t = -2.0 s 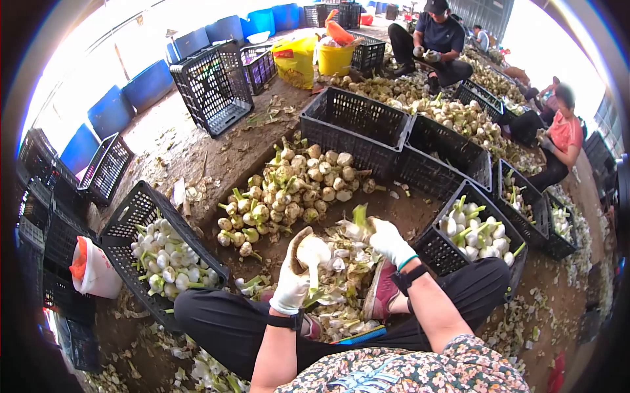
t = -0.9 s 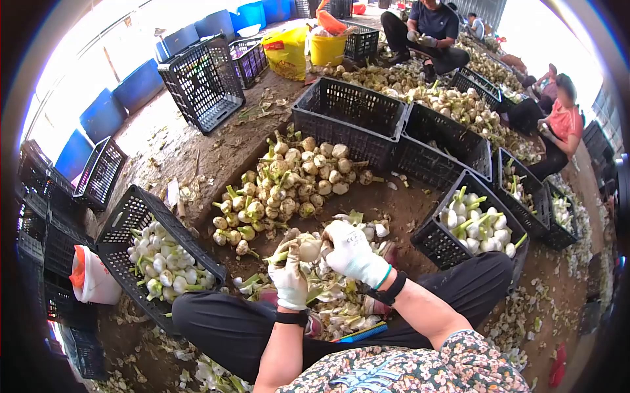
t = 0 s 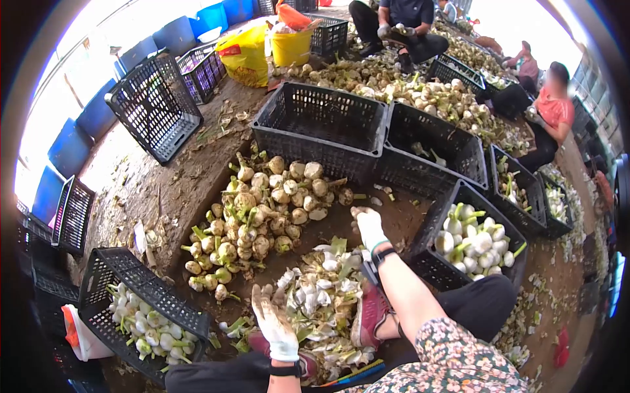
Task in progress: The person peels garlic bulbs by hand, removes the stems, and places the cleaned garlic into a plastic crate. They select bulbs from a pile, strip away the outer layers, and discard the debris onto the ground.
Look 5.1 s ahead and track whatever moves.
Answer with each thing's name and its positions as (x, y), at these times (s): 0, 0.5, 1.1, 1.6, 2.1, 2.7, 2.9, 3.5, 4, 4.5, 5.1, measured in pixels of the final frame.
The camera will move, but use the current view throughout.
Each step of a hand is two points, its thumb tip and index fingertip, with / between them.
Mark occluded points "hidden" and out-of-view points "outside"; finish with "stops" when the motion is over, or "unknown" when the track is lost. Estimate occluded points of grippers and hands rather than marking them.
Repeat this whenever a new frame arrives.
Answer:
large garlic bulb with green stem: (345, 196) (345, 196) (308, 251) (297, 295) (292, 308) (296, 315) (296, 313) (295, 323) (297, 329) (295, 317) (282, 324)
left hand: (261, 299)/(256, 285) (280, 297)/(268, 289) (281, 304)/(260, 294) (311, 309)/(277, 290) (315, 327)/(279, 306) (283, 334)/(271, 309) (296, 336)/(276, 308) (309, 351)/(284, 312) (316, 346)/(281, 307) (306, 338)/(275, 307) (258, 334)/(267, 326)
right hand: (352, 208)/(352, 208) (340, 224)/(339, 216) (296, 254)/(298, 244) (292, 294)/(291, 281) (317, 317)/(306, 294) (326, 321)/(315, 308) (324, 321)/(312, 299) (314, 326)/(308, 318) (315, 339)/(305, 325) (313, 319)/(310, 310) (301, 310)/(303, 300)

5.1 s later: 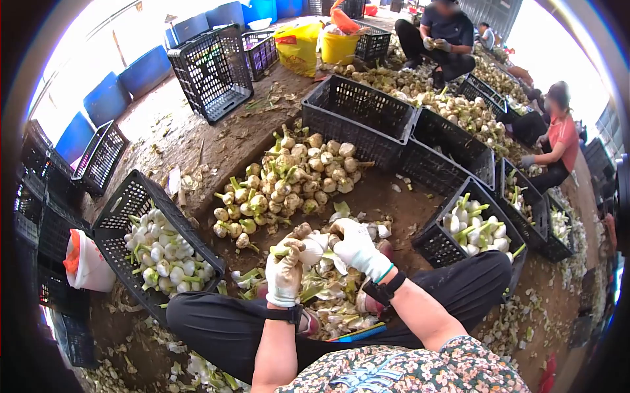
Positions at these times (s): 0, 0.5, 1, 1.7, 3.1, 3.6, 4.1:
large garlic bulb with green stem: (308, 252) (315, 246) (318, 240) (328, 241) (440, 200) (476, 224) hidden
left hand: (291, 244)/(299, 241) (303, 240)/(300, 230) (292, 242)/(300, 231) (303, 241)/(318, 229) (295, 249)/(285, 244) (312, 239)/(304, 233) (313, 238)/(300, 231)
right hand: (328, 239)/(331, 232) (324, 243)/(326, 234) (353, 232)/(346, 233) (355, 244)/(348, 234) (440, 198)/(433, 198) (465, 219)/(471, 216) (468, 215)/(469, 213)

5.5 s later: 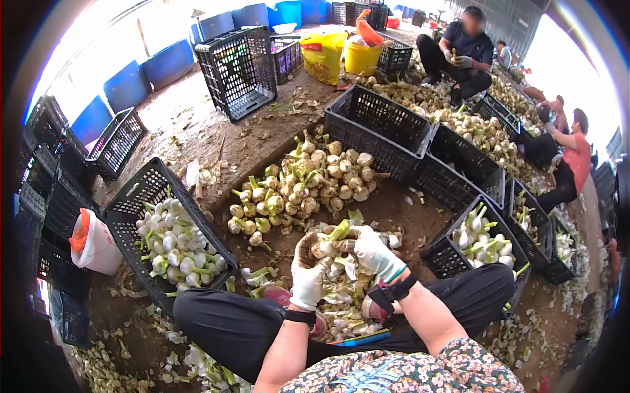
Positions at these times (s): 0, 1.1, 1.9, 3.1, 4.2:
garlic bulb with green stem: (323, 248) (324, 253) (336, 262) hidden hidden
left hand: (330, 256)/(313, 233) (329, 267)/(321, 234) (351, 273)/(339, 239) (298, 240)/(296, 233) (334, 250)/(308, 226)
right hand: (335, 244)/(328, 234) (364, 227)/(357, 224) (351, 260)/(350, 251) (399, 201)/(391, 199) (330, 233)/(324, 225)

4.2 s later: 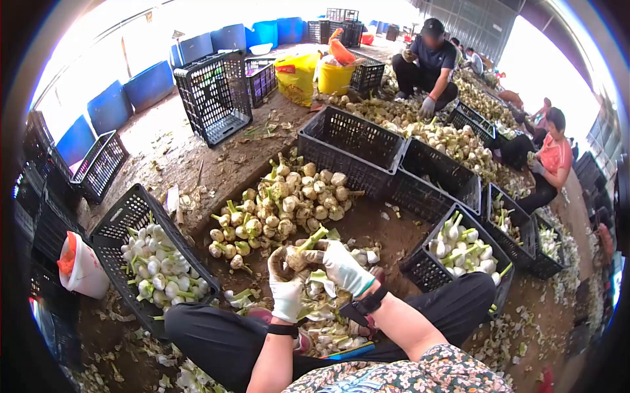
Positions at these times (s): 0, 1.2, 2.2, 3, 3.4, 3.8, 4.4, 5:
garlic bulb with long green stem: (297, 257) (307, 273) (283, 268) hidden hidden hidden hidden hidden
garlic bulb with green stem: hidden hidden hidden (289, 206) (286, 242) (289, 259) (298, 261) (302, 257)
left hand: (308, 269)/(283, 248) (317, 280)/(300, 249) (263, 265)/(271, 258) (242, 252)/(250, 246) (287, 254)/(275, 237) (302, 268)/(280, 243) (311, 277)/(290, 244) (302, 262)/(291, 246)
right hand: (303, 254)/(297, 246) (326, 268)/(323, 253) (320, 259)/(324, 251) (285, 211)/(288, 198) (295, 245)/(294, 235) (311, 250)/(307, 244) (306, 257)/(300, 249) (312, 261)/(308, 250)

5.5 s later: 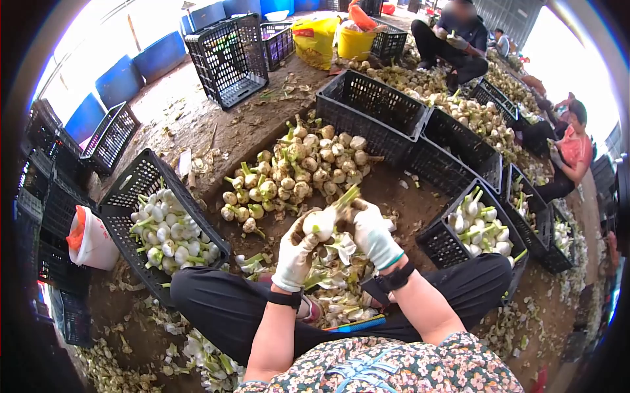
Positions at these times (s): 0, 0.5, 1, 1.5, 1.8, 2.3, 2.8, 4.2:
garlic bulb with green stem: (319, 225) (320, 233) (304, 222) (293, 223) (294, 223) (249, 217) hidden hidden
garlic bulb with green stem: hidden hidden hidden hidden hidden hidden (307, 204) (299, 223)
left hand: (319, 236)/(316, 212) (336, 247)/(317, 211) (305, 224)/(295, 212) (285, 223)/(283, 216) (285, 224)/(282, 214) (224, 223)/(229, 209) (271, 218)/(263, 216) (298, 231)/(287, 206)
right hand: (343, 210)/(338, 203) (336, 230)/(337, 225) (323, 228)/(322, 221) (307, 227)/(312, 217) (312, 217)/(316, 213) (332, 221)/(333, 213) (308, 198)/(308, 196) (315, 222)/(308, 210)

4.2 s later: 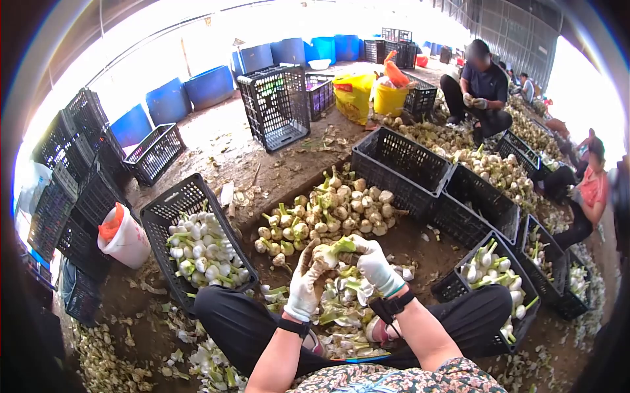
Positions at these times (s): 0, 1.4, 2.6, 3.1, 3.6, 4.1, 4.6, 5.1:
garlic bulb with green stem: (326, 256) (317, 268) (296, 262) (285, 262) (272, 261) (267, 258) (195, 224) hidden
garlic bulb with thick green stem: (300, 231) (300, 231) (300, 231) (300, 231) (300, 231) (300, 231) (300, 232) (299, 252)
left hand: (324, 262)/(318, 242) (329, 275)/(312, 245) (277, 259)/(286, 252) (263, 257)/(272, 250) (257, 262)/(266, 253) (252, 258)/(261, 250) (204, 252)/(216, 233) (302, 252)/(285, 236)
right hand: (339, 257)/(335, 247) (332, 261)/(331, 254) (304, 255)/(302, 245) (298, 264)/(297, 253) (319, 261)/(321, 252) (275, 255)/(275, 251) (296, 238)/(294, 229) (303, 232)/(301, 232)

